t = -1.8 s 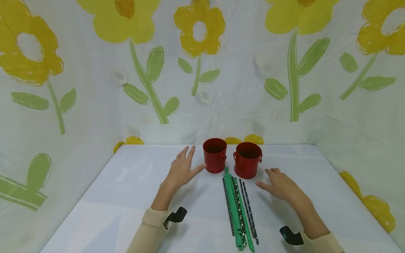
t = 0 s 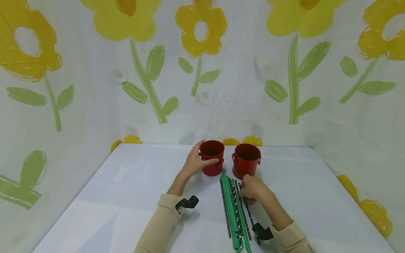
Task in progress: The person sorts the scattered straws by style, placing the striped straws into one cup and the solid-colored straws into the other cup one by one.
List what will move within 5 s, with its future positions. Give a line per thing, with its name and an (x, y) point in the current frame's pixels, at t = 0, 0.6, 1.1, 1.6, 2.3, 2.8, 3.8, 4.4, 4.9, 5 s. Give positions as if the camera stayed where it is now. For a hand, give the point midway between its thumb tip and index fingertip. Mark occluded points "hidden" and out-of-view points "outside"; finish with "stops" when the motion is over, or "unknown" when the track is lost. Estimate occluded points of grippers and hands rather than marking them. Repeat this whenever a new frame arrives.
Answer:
black patterned straw: (249, 214) (250, 208) (242, 190) (233, 166) (221, 131) (215, 130) (215, 138) (212, 144) stops
right hand: (240, 196) (239, 186) (237, 169) (231, 149) (223, 117) (216, 116) (215, 126) (217, 127) (221, 134) (222, 137)

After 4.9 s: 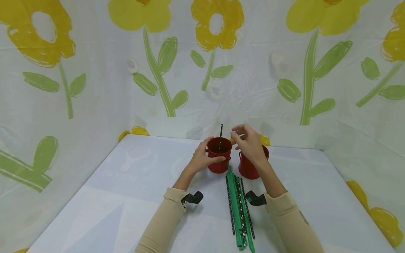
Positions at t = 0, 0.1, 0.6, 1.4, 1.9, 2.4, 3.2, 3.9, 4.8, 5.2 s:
black patterned straw: (247, 207) (247, 207) (247, 207) (247, 207) (247, 207) (249, 208) (250, 210) (254, 212) (258, 211) (258, 210)
right hand: (231, 132) (232, 135) (236, 151) (236, 172) (239, 179) (241, 187) (243, 191) stops

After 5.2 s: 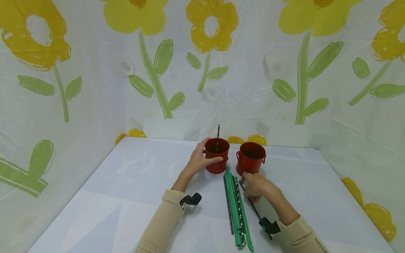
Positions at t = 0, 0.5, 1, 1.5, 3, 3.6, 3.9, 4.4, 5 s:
black patterned straw: (255, 209) (256, 209) (255, 208) (255, 206) (246, 190) (243, 179) (242, 174) (243, 160) (243, 146)
right hand: (242, 193) (241, 192) (241, 191) (241, 189) (237, 173) (237, 163) (238, 159) (245, 148) (248, 135)

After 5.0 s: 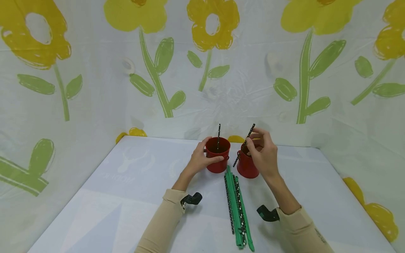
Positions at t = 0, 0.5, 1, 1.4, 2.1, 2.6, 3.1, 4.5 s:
black patterned straw: (244, 145) (240, 135) (231, 128) (228, 130) (223, 138) (220, 140) stops
right hand: (249, 135) (245, 123) (234, 117) (231, 119) (226, 120) (229, 127) (236, 137) (236, 168)

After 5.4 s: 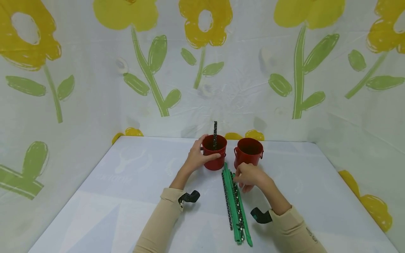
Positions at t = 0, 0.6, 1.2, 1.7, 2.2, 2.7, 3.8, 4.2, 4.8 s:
black straw with white markings: (239, 206) (240, 207) (241, 206) (243, 206) (244, 206) (244, 204) (243, 201) (243, 199) (243, 192)
right hand: (234, 183) (232, 186) (232, 188) (233, 186) (233, 186) (233, 183) (233, 177) (233, 176) (234, 169)

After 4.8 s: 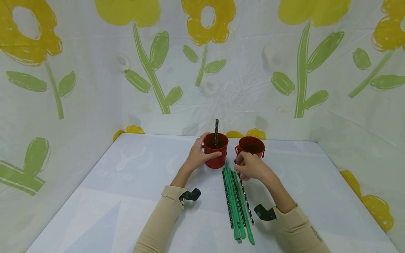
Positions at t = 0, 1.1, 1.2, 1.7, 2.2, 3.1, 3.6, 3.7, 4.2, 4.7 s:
black straw with white markings: (244, 191) (242, 178) (242, 178) (242, 178) (242, 177) (240, 153) (238, 139) (236, 135) (230, 124) (225, 132)
right hand: (235, 168) (237, 157) (237, 156) (238, 156) (238, 155) (244, 138) (242, 121) (241, 117) (236, 106) (228, 117)

